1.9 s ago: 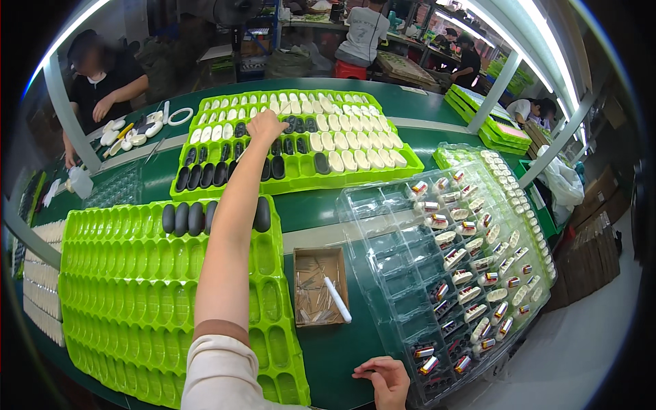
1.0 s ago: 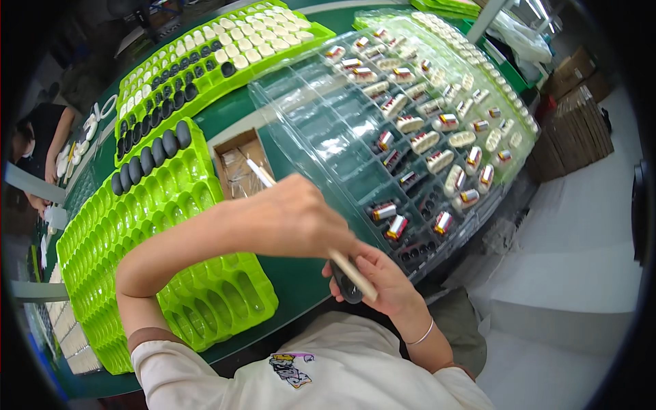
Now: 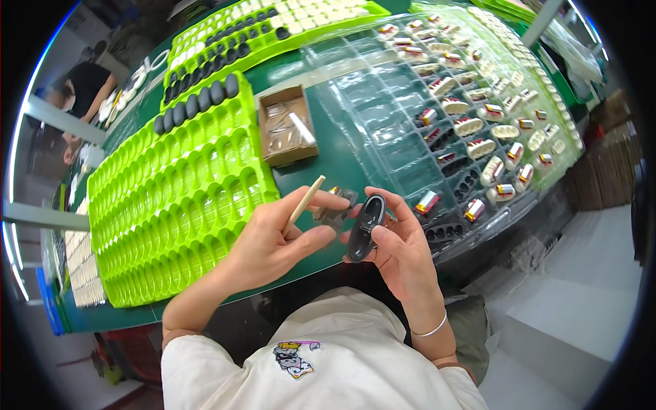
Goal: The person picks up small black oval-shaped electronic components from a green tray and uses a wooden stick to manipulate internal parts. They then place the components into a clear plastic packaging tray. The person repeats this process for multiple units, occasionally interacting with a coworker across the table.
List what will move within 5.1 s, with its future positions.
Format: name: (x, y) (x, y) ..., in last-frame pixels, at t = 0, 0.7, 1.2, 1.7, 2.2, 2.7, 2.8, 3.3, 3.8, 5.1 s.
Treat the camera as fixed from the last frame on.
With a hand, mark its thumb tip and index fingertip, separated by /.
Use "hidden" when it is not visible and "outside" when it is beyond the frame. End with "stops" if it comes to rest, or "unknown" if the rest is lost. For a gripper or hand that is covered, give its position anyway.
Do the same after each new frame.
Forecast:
black oval case lid: (366, 228) (344, 235) (340, 231) (337, 232) (324, 236) (296, 239) (296, 239) (305, 226) (307, 212) (327, 180)
black case insert with battery: (334, 207) (316, 229) (320, 234) (319, 237) (306, 237) hidden hidden hidden hidden (310, 187)
wooden stick: (301, 208) (284, 240) (285, 243) (284, 246) (278, 253) (264, 254) (266, 255) (299, 272) (294, 263) (303, 208)
left hand: (323, 237)/(333, 201) (323, 264)/(311, 205) (327, 271)/(317, 211) (327, 274)/(315, 215) (321, 270)/(298, 209) (309, 268)/(275, 220) (311, 269)/(278, 219) (308, 255)/(300, 221) (310, 245)/(302, 208) (320, 229)/(285, 163)
right hand: (375, 230)/(369, 190) (334, 243)/(344, 201) (328, 247)/(338, 204) (324, 250)/(333, 207) (308, 254)/(322, 208) (290, 248)/(312, 205) (290, 248)/(312, 205) (296, 233)/(314, 213) (291, 219)/(298, 194) (318, 190)/(332, 163)

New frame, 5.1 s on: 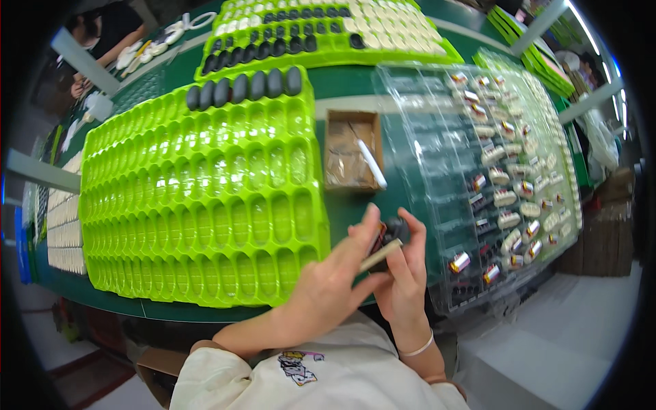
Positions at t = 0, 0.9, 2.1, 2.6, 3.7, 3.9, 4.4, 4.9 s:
black oval case lid: (399, 232) (440, 247) (414, 269) (428, 264) (457, 261) (454, 257) (457, 262) (460, 267)
black case insert with battery: (382, 236) (424, 248) (403, 265) (412, 265) (437, 265) (433, 262) (435, 266) (436, 269)
wooden stick: (375, 258) (348, 121) (368, 331) (381, 313) (380, 314) (377, 313) (379, 316) (380, 319)
left hand: (382, 279)/(373, 209) (343, 142)/(336, 136) (392, 291)/(394, 288) (406, 302)/(390, 282) (372, 331)/(372, 327) (371, 331)/(371, 327) (372, 331)/(370, 330) (372, 334)/(370, 333)
right hand: (392, 243)/(402, 213) (439, 250)/(445, 224) (424, 262)/(416, 240) (435, 263)/(430, 236) (462, 263)/(464, 236) (459, 262)/(464, 234) unknown

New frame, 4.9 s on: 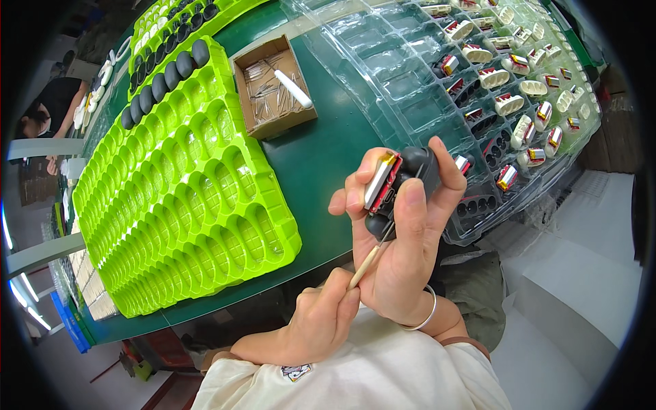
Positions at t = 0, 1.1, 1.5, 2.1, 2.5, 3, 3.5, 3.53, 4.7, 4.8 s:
black oval case lid: (427, 176) (422, 187) (426, 192) (402, 216) (404, 212) (403, 207) (406, 208) (404, 208) (403, 219) (402, 219)
black case insert with battery: (386, 190) (386, 202) (386, 208) (366, 227) (372, 224) (377, 213) (373, 221) (370, 222) (381, 217) (378, 223)
wooden stick: (362, 270) (365, 278) (368, 282) (366, 280) (369, 276) (371, 266) (370, 272) (370, 272) (375, 268) (377, 274)
thin metal hinge pin: (386, 232) (387, 245) (389, 250) hidden hidden hidden hidden hidden hidden hidden
left hand: (355, 290)/(353, 289) (358, 297)/(356, 294) (360, 299)/(359, 296) (359, 300)/(359, 296) (363, 296)/(363, 295) (363, 287)/(360, 291) (359, 285)/(368, 302) (359, 285)/(369, 300) (364, 286)/(366, 305) (361, 288)/(365, 309)
right hand: (421, 187)/(435, 132) (430, 200)/(434, 145) (420, 215)/(435, 152) (396, 235)/(416, 177) (400, 229)/(416, 174) (418, 211)/(417, 166) (406, 224)/(412, 173) (402, 225)/(410, 174) (434, 214)/(417, 165) (429, 224)/(411, 172)

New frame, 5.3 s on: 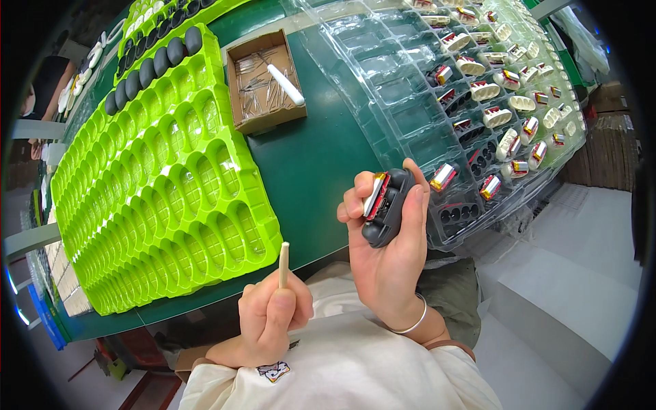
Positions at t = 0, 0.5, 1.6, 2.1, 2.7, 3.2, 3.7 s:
black oval case lid: (396, 208) (387, 206) (409, 226) (403, 210) (381, 191) (384, 203) (384, 200)
black case insert with battery: (377, 202) (366, 200) (385, 213) (378, 203) (359, 186) (361, 202) (361, 195)
wooden stick: (283, 270) (332, 248) (368, 265) (364, 251) (358, 228) (367, 238) (363, 239)
left hand: (286, 287)/(303, 310) (323, 271)/(335, 272) (354, 286)/(368, 279) (353, 272)/(366, 281) (345, 255)/(362, 241) (350, 264)/(365, 238) (349, 264)/(364, 237)
right hand: (423, 192)/(404, 160) (417, 186)/(392, 152) (445, 224)/(436, 161) (439, 213)/(429, 164) (413, 178)/(399, 142) (404, 206)/(405, 158) (410, 196)/(411, 152)

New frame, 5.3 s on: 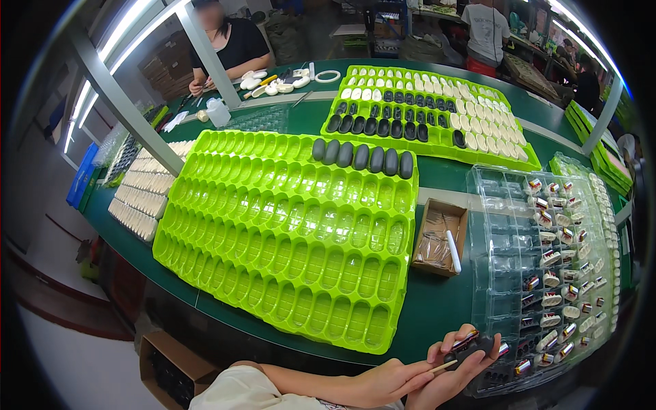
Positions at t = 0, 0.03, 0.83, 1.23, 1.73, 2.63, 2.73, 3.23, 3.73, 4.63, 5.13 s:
black oval case lid: (474, 351) (474, 351) (480, 355) (478, 354) (478, 355) (477, 355) (477, 354) (476, 355) (465, 350) (444, 342) (302, 135)
black case insert with battery: (464, 343) (464, 343) (471, 348) (469, 347) (468, 348) (468, 346) (468, 346) (468, 347) (461, 339) (450, 325) hidden
wooden stick: (441, 367) (441, 367) (444, 370) (443, 370) (443, 370) (442, 370) (441, 370) (443, 372) (442, 372) (428, 335) (285, 125)
left hand: (422, 380)/(433, 373) (422, 380)/(432, 374) (428, 381)/(441, 372) (424, 382)/(437, 374) (424, 381)/(437, 373) (424, 382)/(435, 374) (424, 381)/(434, 374) (428, 384)/(439, 375) (430, 383)/(439, 377) (424, 356)/(437, 325) (303, 145)/(290, 140)

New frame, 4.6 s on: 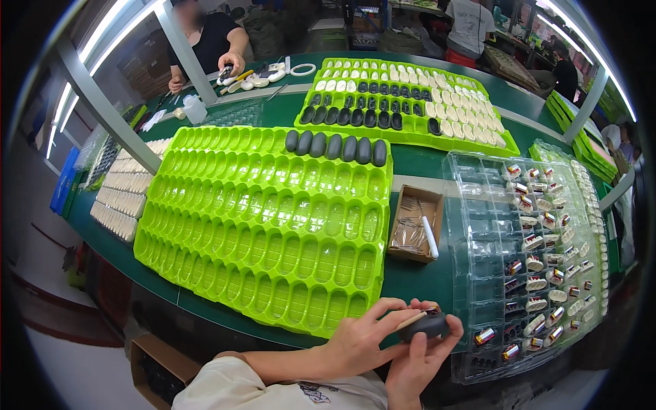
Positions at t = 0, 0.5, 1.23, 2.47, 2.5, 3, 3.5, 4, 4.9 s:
black oval case lid: (425, 328) (276, 127) (276, 137) stops
wooden stick: (409, 322) (259, 118) (273, 120) (392, 367) (392, 367) hidden hidden hidden (392, 368)
left hand: (406, 344)/(417, 311) (277, 137)/(265, 133) (287, 140)/(271, 133) (387, 382)/(389, 368) (387, 382)/(389, 368) (395, 380)/(398, 370) (387, 386)/(393, 378) (394, 385)/(394, 381) (387, 387)/(388, 382)
right hand: (419, 334)/(452, 312) (413, 313)/(419, 300) (416, 311)/(414, 306) (392, 366)/(396, 351) (392, 365)/(396, 351) (422, 391)/(422, 373) (390, 328)/(398, 307) (373, 310)/(381, 290) (413, 352)/(421, 339)

